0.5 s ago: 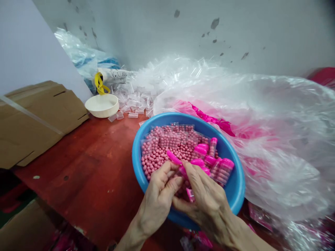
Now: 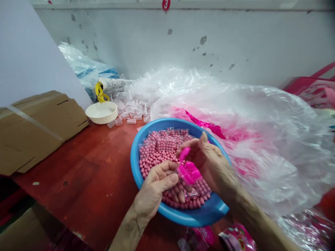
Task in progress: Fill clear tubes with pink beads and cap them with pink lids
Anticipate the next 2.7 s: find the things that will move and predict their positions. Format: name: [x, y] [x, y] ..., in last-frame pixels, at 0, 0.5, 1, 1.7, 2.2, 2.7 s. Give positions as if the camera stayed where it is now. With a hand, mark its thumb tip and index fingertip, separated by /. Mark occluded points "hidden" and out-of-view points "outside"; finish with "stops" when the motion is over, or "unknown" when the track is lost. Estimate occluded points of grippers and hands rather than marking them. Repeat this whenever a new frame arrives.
clear tube of pink beads: [181, 183] [177, 175] [175, 175] [171, 172] [172, 177] [171, 179]
pink flip lid: [187, 169] [188, 166] [181, 168] [174, 159] [176, 168] [175, 169]
left hand: [180, 172]/[181, 171] [180, 171]/[182, 158] [181, 171]/[185, 157] [173, 164]/[172, 152] [184, 172]/[183, 163] [183, 173]/[183, 164]
right hand: [199, 136]/[183, 152] [183, 170]/[180, 166] [173, 183]/[178, 170] [169, 178]/[174, 157] [174, 184]/[176, 172] [169, 184]/[176, 178]

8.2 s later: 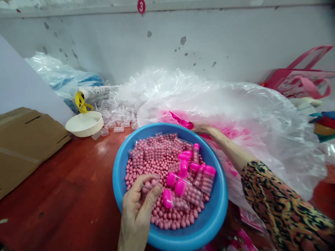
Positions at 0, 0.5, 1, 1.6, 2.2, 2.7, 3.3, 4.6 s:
clear tube of pink beads: [150, 187] [150, 187] [144, 186] [140, 187] [144, 187] [145, 188] [169, 195] [169, 199]
bunch of pink lids: [202, 131] hidden hidden [173, 211] [186, 216] stops
pink flip lid: hidden hidden hidden [172, 159] [167, 152] [168, 147] [175, 176] [167, 188]
left hand: [156, 185]/[154, 180] [157, 183]/[155, 179] [152, 183]/[149, 176] [146, 182]/[143, 175] [150, 182]/[148, 175] [154, 184]/[152, 178] [177, 194]/[179, 184] [175, 191]/[175, 194]

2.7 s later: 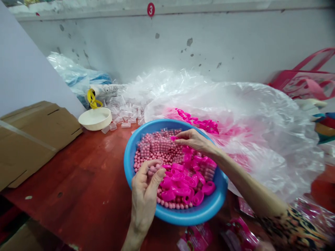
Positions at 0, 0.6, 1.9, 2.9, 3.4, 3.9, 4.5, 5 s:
clear tube of pink beads: [154, 171] [174, 178] [175, 181] [176, 186] [174, 186] [174, 188] [177, 187] [168, 181]
pink flip lid: [174, 139] [183, 154] [176, 164] [176, 166] [177, 166] [180, 170] [179, 170] [184, 155]
left hand: [161, 168]/[160, 164] [182, 176]/[183, 169] [180, 174]/[180, 177] [177, 170]/[182, 178] [166, 161]/[182, 176] [172, 167]/[174, 187] [181, 174]/[180, 176] [174, 178]/[175, 174]
right hand: [174, 143]/[176, 147] [183, 151]/[185, 148] [184, 160]/[182, 169] [189, 170]/[181, 170] [188, 169]/[182, 173] [188, 179]/[179, 177] [185, 168]/[181, 172] [190, 156]/[183, 161]

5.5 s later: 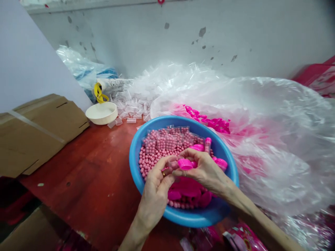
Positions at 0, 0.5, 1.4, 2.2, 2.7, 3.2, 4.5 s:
clear tube of pink beads: [171, 169] [122, 170] [159, 161] [171, 169] [172, 169] [174, 169] [173, 171]
pink flip lid: [185, 164] [180, 161] [171, 154] [192, 148] [204, 144] hidden [178, 163]
left hand: [176, 172]/[178, 157] [132, 162]/[131, 156] [165, 166]/[165, 154] [178, 170]/[179, 162] [177, 170]/[178, 163] [179, 169]/[179, 162] [180, 168]/[178, 156]

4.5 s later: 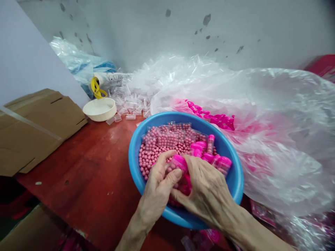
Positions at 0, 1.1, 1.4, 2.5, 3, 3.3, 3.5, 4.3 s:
clear tube of pink beads: [174, 171] [172, 172] [173, 172] [171, 180] [168, 176] [171, 180] [172, 182] [212, 153]
pink flip lid: [180, 162] [176, 160] [176, 163] [174, 172] [172, 163] [173, 166] [174, 169] [212, 143]
left hand: [181, 168]/[180, 155] [177, 167]/[174, 148] [179, 171]/[176, 148] [185, 177]/[183, 170] [183, 171]/[177, 157] [182, 171]/[180, 159] [182, 172]/[183, 162] [180, 167]/[181, 161]

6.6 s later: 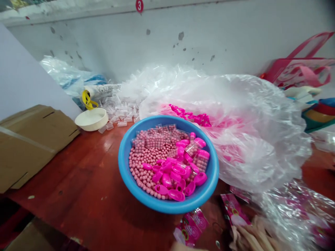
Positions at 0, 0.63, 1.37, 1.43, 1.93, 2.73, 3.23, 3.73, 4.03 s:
clear tube of pink beads: [139, 145] [141, 141] [148, 153] [148, 154] [158, 167] [162, 172] [163, 175] [168, 170] [166, 168]
pink flip lid: [199, 177] [199, 173] [169, 158] [168, 157] [170, 158] [171, 161] [176, 169] [177, 157] [183, 153]

